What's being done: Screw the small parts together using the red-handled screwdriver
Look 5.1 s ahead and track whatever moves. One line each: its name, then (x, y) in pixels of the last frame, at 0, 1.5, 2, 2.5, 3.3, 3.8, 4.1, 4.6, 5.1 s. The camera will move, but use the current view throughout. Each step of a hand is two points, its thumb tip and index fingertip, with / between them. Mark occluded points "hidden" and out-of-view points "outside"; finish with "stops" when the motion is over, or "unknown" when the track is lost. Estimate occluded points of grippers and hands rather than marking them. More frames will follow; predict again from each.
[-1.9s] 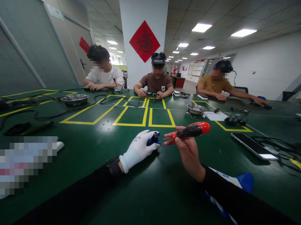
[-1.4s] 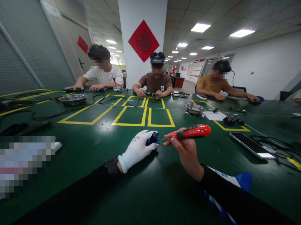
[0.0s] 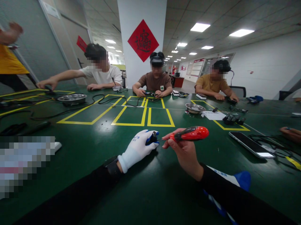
red and black screwdriver: (184, 135) (182, 132) (182, 135) (183, 135) (181, 135) (182, 133) (182, 134) (182, 132) (182, 149)
right hand: (170, 139)/(172, 136) (173, 138)/(171, 126) (170, 140)/(170, 132) (172, 141)/(170, 128) (170, 140)/(168, 130) (171, 138)/(170, 130) (172, 139)/(170, 131) (172, 137)/(170, 131) (170, 141)/(170, 142)

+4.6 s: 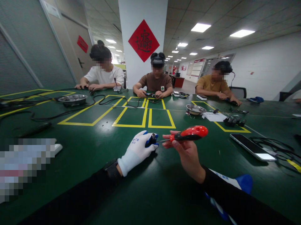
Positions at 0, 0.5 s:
red and black screwdriver: (184, 136) (184, 153)
right hand: (174, 140)/(172, 134) (172, 144)/(172, 145)

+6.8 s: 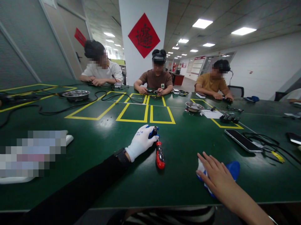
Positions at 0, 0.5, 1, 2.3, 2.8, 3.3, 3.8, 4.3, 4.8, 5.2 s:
red and black screwdriver: (160, 153) (160, 153) (183, 113) (185, 122) (180, 121) (177, 125) (184, 122) (179, 128) (180, 128) (180, 125)
right hand: (198, 169)/(198, 154) (171, 153)/(158, 149) (174, 115)/(177, 111) (178, 122)/(181, 116) (176, 122)/(174, 122) (171, 124)/(172, 119) (180, 123)/(176, 123) (172, 130)/(170, 128) (172, 130)/(170, 128) (172, 128)/(173, 122)

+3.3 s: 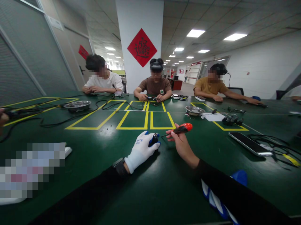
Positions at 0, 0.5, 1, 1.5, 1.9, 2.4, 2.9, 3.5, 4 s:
red and black screwdriver: (178, 131) (184, 128) (179, 134) (180, 135) (180, 131) (181, 130) (178, 128) stops
right hand: (171, 131)/(172, 125) (180, 129)/(176, 129) (171, 138)/(169, 135) (172, 138)/(170, 135) (171, 135)/(173, 128) (170, 134)/(171, 135) (169, 134)/(172, 130) stops

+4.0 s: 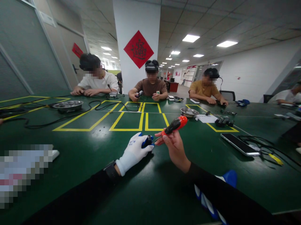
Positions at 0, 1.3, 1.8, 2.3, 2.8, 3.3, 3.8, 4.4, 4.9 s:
red and black screwdriver: (170, 129) (173, 131) (172, 129) (172, 127) (173, 129) (172, 130) (174, 132) (174, 131) (179, 129)
right hand: (164, 135)/(164, 130) (161, 136)/(162, 135) (165, 133)/(164, 130) (166, 134)/(164, 128) (167, 134)/(167, 127) (166, 135)/(166, 129) (163, 136)/(164, 132) (165, 135)/(167, 131) (174, 131)/(172, 131)

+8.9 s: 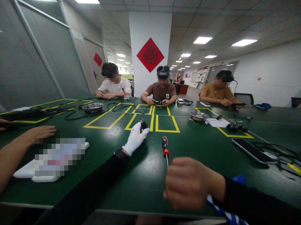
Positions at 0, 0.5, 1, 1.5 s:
small black part assembly: (143, 126) (122, 121) (118, 120) (119, 126)
left hand: (148, 129)/(147, 128) (126, 124)/(124, 124) (122, 123)/(119, 122) (118, 126)/(120, 125)
right hand: (164, 184)/(164, 178) (163, 142)/(162, 140) stops

